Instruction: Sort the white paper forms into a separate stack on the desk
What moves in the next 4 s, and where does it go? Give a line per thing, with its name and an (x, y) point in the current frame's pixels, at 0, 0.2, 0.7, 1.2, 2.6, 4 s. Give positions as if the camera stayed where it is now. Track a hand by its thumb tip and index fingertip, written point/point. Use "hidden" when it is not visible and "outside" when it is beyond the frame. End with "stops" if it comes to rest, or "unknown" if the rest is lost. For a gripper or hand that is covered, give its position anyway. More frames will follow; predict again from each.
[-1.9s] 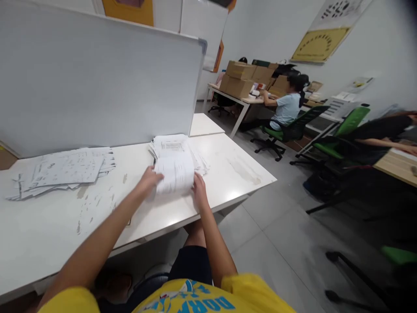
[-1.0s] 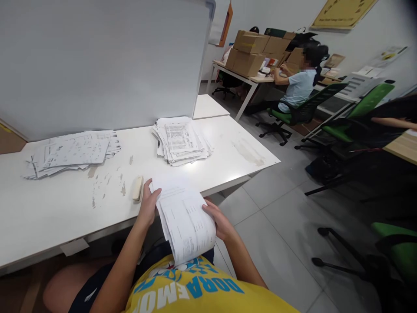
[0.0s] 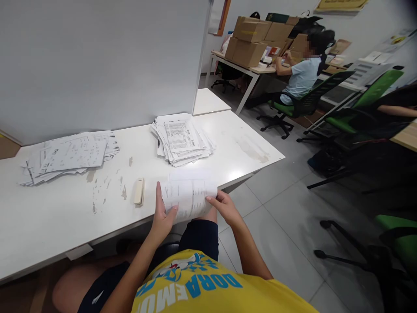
white printed forms with sparse text: (188, 195) (187, 169) (170, 189) (155, 192) (169, 221) (179, 213)
right hand: (206, 196)/(202, 192) (202, 187)/(197, 182) (187, 182)/(187, 171) (185, 192)/(180, 189) (183, 228)/(178, 221) (179, 226)/(181, 214)

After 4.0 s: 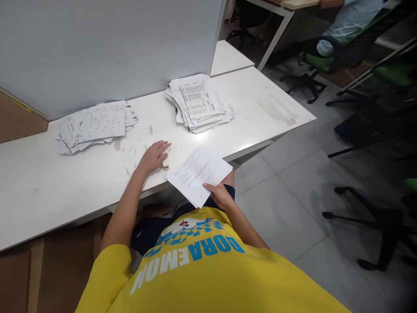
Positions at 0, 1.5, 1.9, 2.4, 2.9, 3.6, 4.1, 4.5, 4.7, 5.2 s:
white printed forms with sparse text: (199, 175) (210, 161) (219, 142) (148, 114) (101, 123) (107, 122) stops
white forms with dense printed tables: (198, 99) (198, 99) (198, 99) (198, 99) (198, 99) (198, 99) (189, 143) (196, 149) (196, 141) (185, 145)
left hand: (167, 153)/(170, 143) (169, 155)/(173, 146) (165, 155)/(170, 147) (118, 144)/(131, 139) (93, 150)/(103, 144) (105, 143)/(107, 140) (186, 172)/(182, 155) (188, 159)/(185, 154) (188, 155)/(186, 151) (175, 151)/(163, 146)
right hand: (204, 182)/(203, 174) (209, 171)/(210, 166) (224, 147)/(226, 141) (149, 117)/(151, 113) (101, 119)/(108, 119) (207, 119)/(202, 114) (207, 163)/(201, 154) (204, 171)/(207, 153) (211, 149)/(217, 134) (204, 145)/(205, 140)

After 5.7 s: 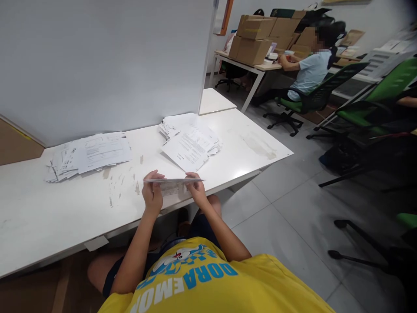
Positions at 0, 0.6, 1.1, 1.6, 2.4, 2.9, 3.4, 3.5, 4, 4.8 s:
white forms with dense printed tables: (174, 186) (185, 202) (183, 201) (190, 178) (92, 159) (95, 149) stops
left hand: (156, 181)/(156, 173) (151, 179)/(150, 170) (156, 185)/(160, 177) (155, 186)/(161, 183) (156, 194)/(157, 184) (151, 188)/(153, 181) (185, 164)/(169, 160) (182, 160)/(170, 155) (180, 155)/(178, 153) (184, 158)/(177, 151)
right hand: (187, 181)/(186, 176) (185, 212)/(185, 211) (181, 211)/(182, 208) (190, 186)/(193, 182) (73, 164)/(73, 172) (195, 145)/(203, 135) (201, 154)/(202, 145) (204, 151)/(203, 144) (205, 150)/(201, 150) (203, 153)/(200, 145)

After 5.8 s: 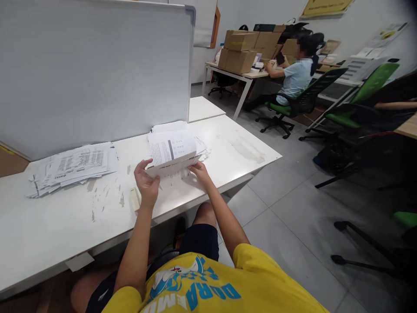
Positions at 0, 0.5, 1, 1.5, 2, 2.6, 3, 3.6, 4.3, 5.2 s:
white text forms with dark edge marks: (173, 156) (169, 154) (164, 158) (168, 174) (163, 156) (173, 172) (162, 166) (171, 172) (167, 170) (166, 207)
left hand: (160, 174)/(144, 161) (160, 171)/(143, 156) (155, 175)/(143, 161) (145, 170)/(152, 167) (148, 171)/(143, 156) (165, 182)/(156, 175) (151, 168)/(143, 164) (152, 157)/(130, 142) unknown
right hand: (188, 166)/(186, 163) (190, 160)/(189, 156) (189, 164)/(187, 161) (187, 169)/(182, 163) (188, 166)/(188, 163) (186, 171)/(184, 170) (181, 170)/(182, 162) (181, 170)/(182, 164) (182, 171)/(181, 163) (177, 225)/(177, 226)

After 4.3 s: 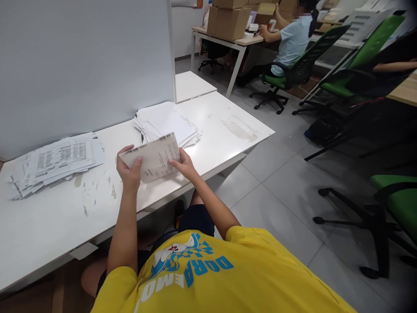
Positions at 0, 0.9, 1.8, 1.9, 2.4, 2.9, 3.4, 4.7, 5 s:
white text forms with dark edge marks: (152, 158) (156, 195) (164, 212) (162, 210) (163, 207) (122, 142) (31, 179) (45, 169) (45, 169)
blank white paper sheets: (169, 122) (169, 122) (169, 122) (169, 122) (169, 122) (169, 122) (169, 122) (170, 134) (153, 174)
right hand: (169, 158)/(168, 150) (168, 212)/(169, 213) (157, 229)/(161, 238) (156, 227)/(160, 236) (157, 221)/(160, 228) (98, 175)/(105, 182) (18, 204)/(15, 202) (176, 152)/(175, 154) (161, 204)/(155, 201)

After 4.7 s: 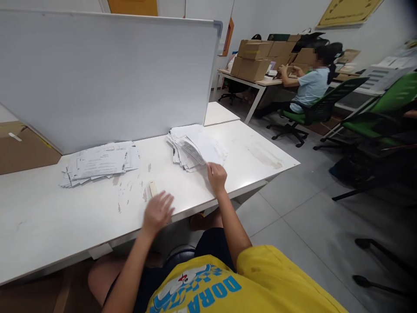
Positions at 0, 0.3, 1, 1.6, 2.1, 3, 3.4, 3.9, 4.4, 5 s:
blank white paper sheets: (204, 149) (188, 181) (194, 174) (189, 167) (187, 170) (186, 173) (188, 227) (190, 214) (191, 210) (192, 208)
right hand: (209, 166)/(206, 167) (194, 211)/(187, 207) (206, 170)/(205, 166) (209, 165)/(207, 167) (202, 171)/(204, 166) (201, 183)/(199, 181) (196, 230)/(195, 226) (193, 223)/(194, 214) (192, 221)/(192, 221) (192, 221)/(193, 214)

